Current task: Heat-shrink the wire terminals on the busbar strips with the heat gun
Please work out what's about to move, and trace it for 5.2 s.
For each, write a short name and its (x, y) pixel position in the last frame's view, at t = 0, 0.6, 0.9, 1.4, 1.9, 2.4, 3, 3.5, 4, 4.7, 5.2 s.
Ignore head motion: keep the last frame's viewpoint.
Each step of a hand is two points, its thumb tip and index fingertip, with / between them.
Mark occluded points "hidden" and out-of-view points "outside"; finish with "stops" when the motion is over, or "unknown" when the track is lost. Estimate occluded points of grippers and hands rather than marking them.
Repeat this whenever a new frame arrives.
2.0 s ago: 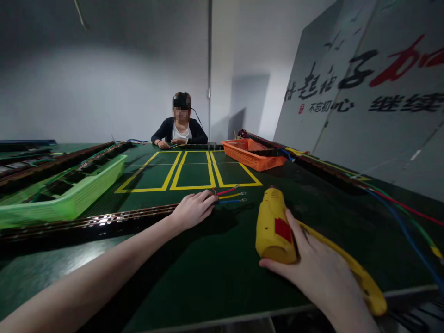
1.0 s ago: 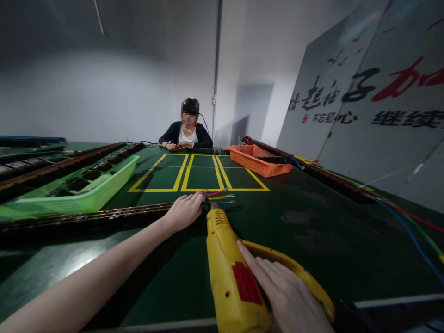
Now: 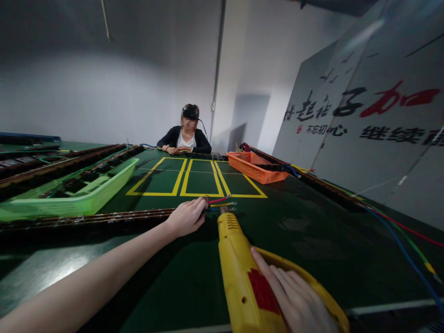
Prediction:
yellow heat gun: (248, 277) (232, 280) (250, 277) (260, 271) (227, 282) (243, 278) (269, 269) (236, 276) (242, 277) (262, 271) (227, 279)
left hand: (204, 214)/(206, 211) (204, 215)/(206, 210) (202, 214)/(206, 211) (203, 215)/(208, 210) (203, 217)/(208, 209) (202, 215)/(207, 209) (202, 214)/(207, 210) (202, 214)/(207, 208) (201, 215)/(211, 207) stops
right hand: (268, 302)/(265, 255) (268, 300)/(248, 256) (258, 312)/(264, 251) (259, 318)/(280, 249) (261, 305)/(247, 268) (271, 304)/(263, 259) (270, 332)/(285, 249) (274, 299)/(258, 261) (278, 302)/(267, 261) (266, 323)/(286, 253) (259, 301)/(242, 263)

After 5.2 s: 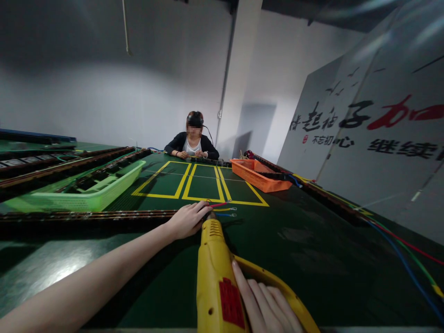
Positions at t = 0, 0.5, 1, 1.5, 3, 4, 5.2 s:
yellow heat gun: (222, 282) (244, 280) (254, 277) (219, 283) (226, 281) (254, 282) (253, 282)
left hand: (204, 221)/(213, 210) (202, 220)/(212, 211) (202, 220)/(211, 211) (202, 222)/(211, 212) (203, 218)/(207, 213) (205, 215)/(207, 211) (199, 220)/(196, 213)
right hand: (252, 307)/(237, 267) (265, 315)/(266, 262) outside/(274, 259) (249, 305)/(231, 265) (242, 322)/(242, 267) outside/(269, 260) outside/(265, 260)

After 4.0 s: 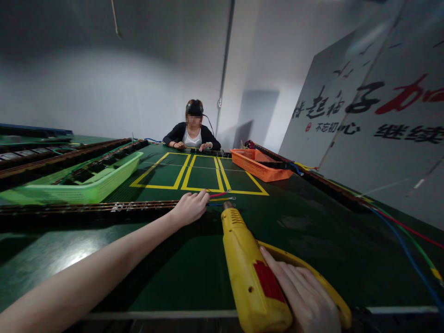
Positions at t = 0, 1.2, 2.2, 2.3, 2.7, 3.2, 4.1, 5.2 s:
yellow heat gun: (253, 268) (252, 268) (227, 275) (229, 275) (256, 269) (251, 269) (244, 275) (229, 281)
left hand: (204, 205)/(207, 201) (199, 209)/(195, 203) (201, 211)/(195, 204) (200, 211)/(195, 204) (200, 210)/(195, 204) (199, 211)/(197, 201) (202, 216)/(197, 203) (200, 217)/(197, 204)
right hand: outside/(269, 247) outside/(264, 247) (246, 313)/(243, 252) (241, 319)/(243, 252) outside/(274, 253) (243, 330)/(269, 251) outside/(254, 257) (262, 309)/(241, 263)

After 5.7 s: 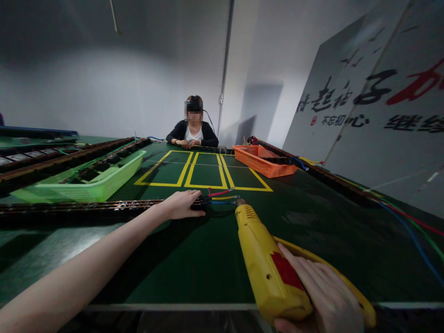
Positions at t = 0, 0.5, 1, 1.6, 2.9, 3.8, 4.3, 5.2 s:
yellow heat gun: (270, 262) (253, 266) (235, 274) (267, 257) (220, 271) (246, 264) (230, 270) (253, 263)
right hand: (270, 317)/(286, 244) (248, 332)/(271, 247) (254, 307)/(253, 253) (267, 302)/(280, 240) (226, 300)/(234, 248) (241, 326)/(255, 236) (254, 293)/(240, 244) (248, 332)/(260, 238)

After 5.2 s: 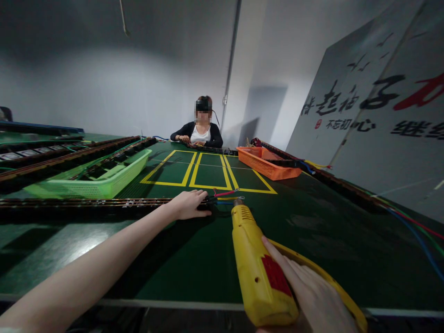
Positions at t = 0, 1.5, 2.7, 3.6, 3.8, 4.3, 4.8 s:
yellow heat gun: (262, 265) (240, 263) (235, 260) (259, 248) (249, 254) (243, 257) (255, 245)
left hand: (211, 213)/(206, 201) (212, 210)/(207, 201) (232, 190)/(229, 194) (230, 190)/(230, 194) (230, 190)/(228, 196) (233, 187)/(226, 197) (232, 183)/(224, 197)
right hand: outside/(269, 240) outside/(248, 237) outside/(245, 235) (248, 300)/(269, 227) (237, 319)/(258, 230) (229, 329)/(254, 232) (242, 294)/(263, 228)

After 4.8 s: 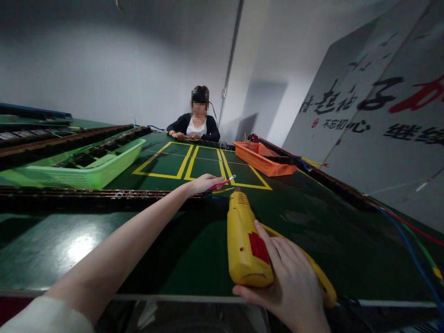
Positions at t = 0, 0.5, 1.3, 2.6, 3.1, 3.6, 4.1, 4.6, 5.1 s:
yellow heat gun: (249, 240) (231, 252) (243, 237) (245, 238) (242, 243) (215, 259) (215, 261) (235, 258) (245, 247)
left hand: (229, 176)/(219, 190) (227, 176)/(220, 190) (226, 177)/(221, 189) (222, 183)/(223, 180) (211, 194)/(216, 187) (209, 199)/(213, 184) (206, 198)/(207, 194) (214, 200)/(208, 192) (214, 200)/(208, 193)
right hand: (234, 286)/(258, 223) (209, 317)/(244, 234) (225, 283)/(256, 220) (229, 284)/(260, 221) (221, 291)/(259, 227) (186, 331)/(235, 236) outside/(232, 239) outside/(249, 240) (227, 300)/(261, 232)

